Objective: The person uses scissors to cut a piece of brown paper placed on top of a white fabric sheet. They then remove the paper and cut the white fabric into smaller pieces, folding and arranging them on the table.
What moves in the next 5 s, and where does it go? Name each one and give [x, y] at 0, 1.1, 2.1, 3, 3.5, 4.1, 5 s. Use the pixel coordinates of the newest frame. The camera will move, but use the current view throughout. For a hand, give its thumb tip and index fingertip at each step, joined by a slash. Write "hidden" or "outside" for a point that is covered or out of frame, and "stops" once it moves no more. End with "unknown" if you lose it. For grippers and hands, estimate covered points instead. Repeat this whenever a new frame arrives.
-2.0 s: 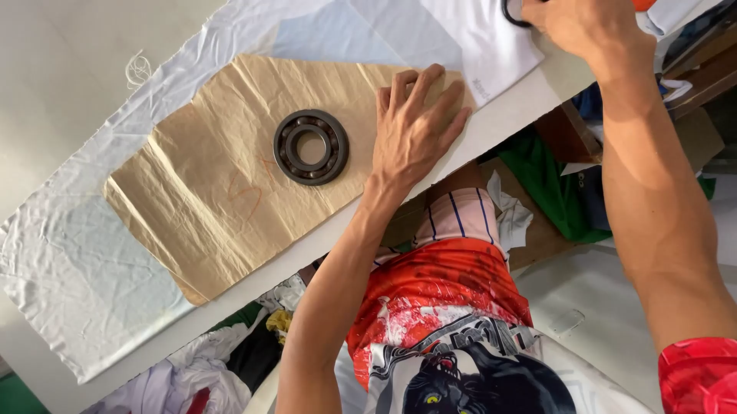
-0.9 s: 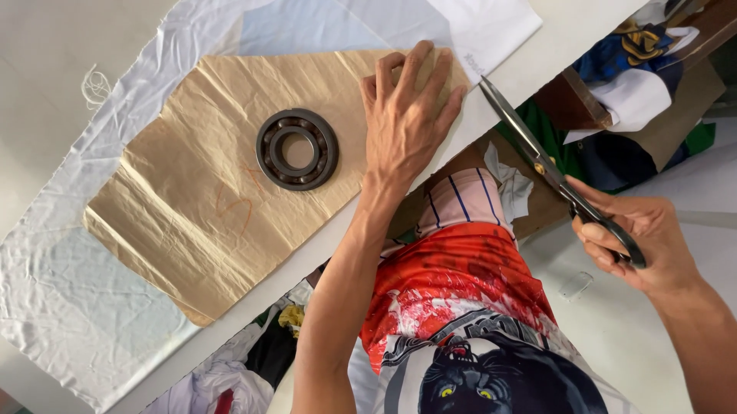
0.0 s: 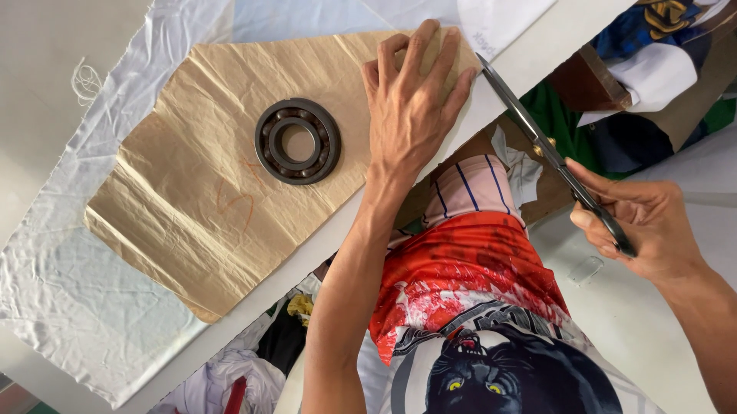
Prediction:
large black scissors: [550, 155] [532, 144] [518, 132] [501, 127] [498, 117] [497, 111] [591, 78]
left hand: [473, 70]/[453, 36] [458, 69]/[455, 32] [463, 68]/[455, 31] stops
right hand: [581, 229]/[571, 164] [547, 215]/[549, 153] [523, 206]/[536, 146] [497, 196]/[514, 146] [494, 185]/[507, 144] [490, 174]/[504, 129] [665, 128]/[613, 80]

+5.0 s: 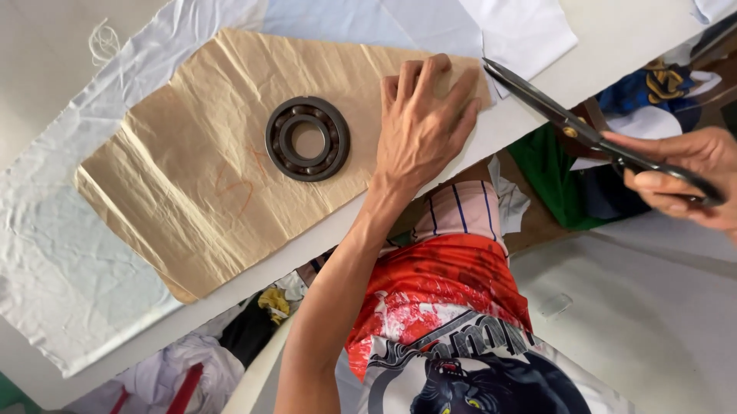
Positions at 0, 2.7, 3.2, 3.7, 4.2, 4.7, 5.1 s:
large black scissors: [585, 132] hidden [587, 84] [577, 78] [572, 76] [562, 71] [553, 68]
left hand: [474, 102]/[470, 71] [467, 98]/[468, 71] [462, 97]/[467, 72] [461, 98]/[465, 73] [459, 98]/[465, 74] stops

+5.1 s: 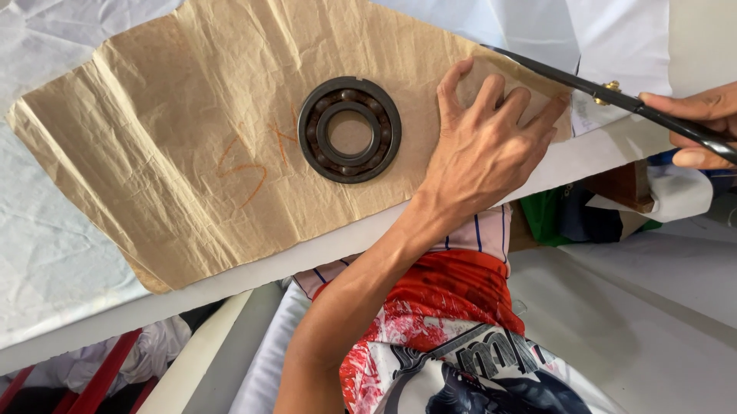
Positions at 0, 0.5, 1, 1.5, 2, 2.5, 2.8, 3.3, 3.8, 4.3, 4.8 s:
large black scissors: [616, 99] [609, 93] [606, 89] [599, 76] [603, 99] [603, 83] [602, 90] [605, 74] [597, 80] [595, 72] [591, 73]
left hand: [543, 118]/[561, 95] [541, 116]/[558, 95] [520, 131]/[560, 95] [495, 127]/[525, 120] [460, 98]/[450, 63] [466, 115]/[444, 56] [468, 117]/[444, 57] [466, 115]/[437, 54] [474, 125]/[438, 50] [476, 131]/[448, 47] [478, 129]/[438, 56]
right hand: [675, 162]/[638, 98] [668, 158]/[631, 91] [657, 148]/[629, 85] [646, 149]/[627, 92] [653, 161]/[625, 90] [651, 152]/[622, 87] [660, 153]/[624, 88] [682, 123]/[636, 74] [660, 141]/[627, 82] [662, 134]/[625, 75] [652, 134]/[619, 76]

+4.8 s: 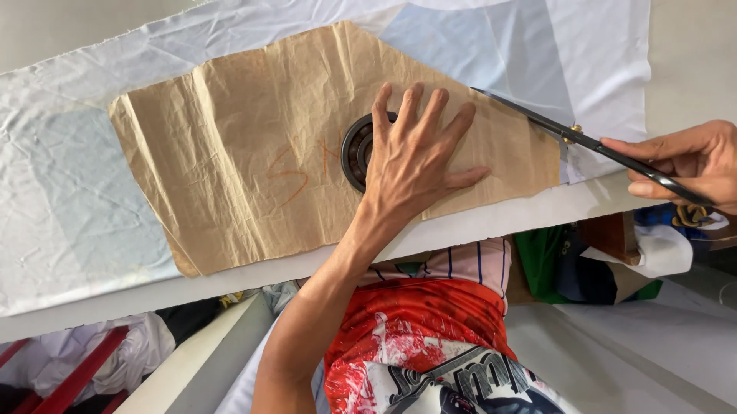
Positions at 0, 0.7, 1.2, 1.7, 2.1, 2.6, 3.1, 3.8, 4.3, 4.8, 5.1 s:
large black scissors: [583, 139] [567, 132] [553, 127] [549, 121] [545, 119] [542, 118] [542, 115] [531, 107] [523, 101] [515, 100] [511, 99]
left hand: [489, 168]/[463, 107] [488, 168]/[459, 108] [483, 169]/[458, 109] [484, 170]/[460, 108] [490, 164]/[455, 110] [430, 113]/[405, 84] [425, 118]/[405, 87] stops
right hand: [632, 193]/[605, 143] [617, 185]/[592, 135] [605, 182]/[578, 129] [598, 174]/[574, 126] [590, 173]/[567, 127] [587, 172]/[562, 126] [590, 160]/[559, 120] [580, 155]/[551, 114] [569, 152]/[544, 109] [558, 152]/[536, 106] [553, 151]/[532, 105]

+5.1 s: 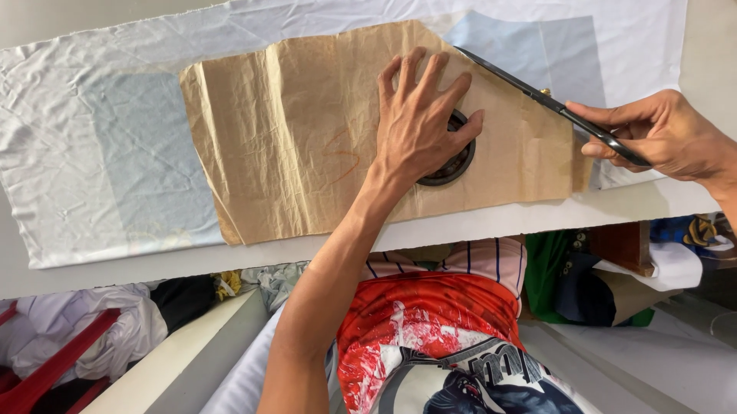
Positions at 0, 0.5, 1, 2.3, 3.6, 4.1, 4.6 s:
large black scissors: [553, 105] [541, 98] [533, 92] [516, 85] [494, 71] [478, 57] [466, 47]
right hand: [589, 154]/[571, 112] [578, 151]/[560, 106] [566, 144]/[548, 100] [547, 137]/[529, 92] [526, 119]/[510, 80] [511, 108]/[492, 68] [494, 93]/[478, 55]

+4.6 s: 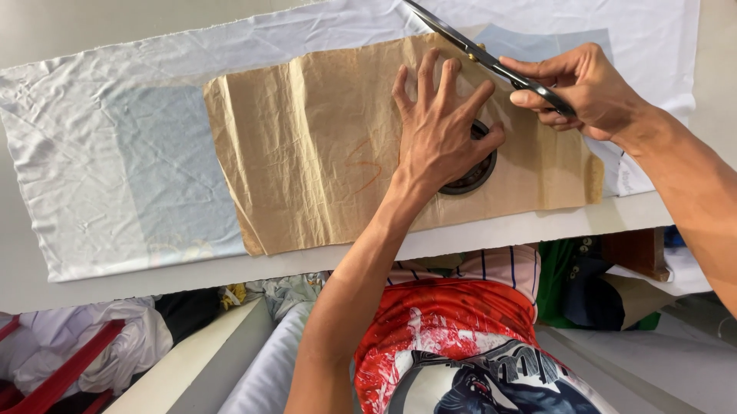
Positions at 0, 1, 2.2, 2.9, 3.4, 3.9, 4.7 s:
large black scissors: [486, 59] [461, 36] [729, 96] outside stops
white fabric piece with blue patch: [601, 39] [601, 39] [601, 39] [597, 56] [596, 35] [598, 17] [598, 17]
left hand: [496, 127]/[489, 91] [501, 128]/[494, 79] [504, 126]/[490, 95] [502, 127]/[486, 98] [504, 127]/[487, 95] [502, 125]/[483, 90] [343, 57]/[335, 32]
right hand: [517, 103]/[499, 67] [481, 80]/[466, 48] [710, 157]/outside [594, 30]/[606, 1] [590, 3]/outside [660, 20]/outside [681, 161]/[691, 144]

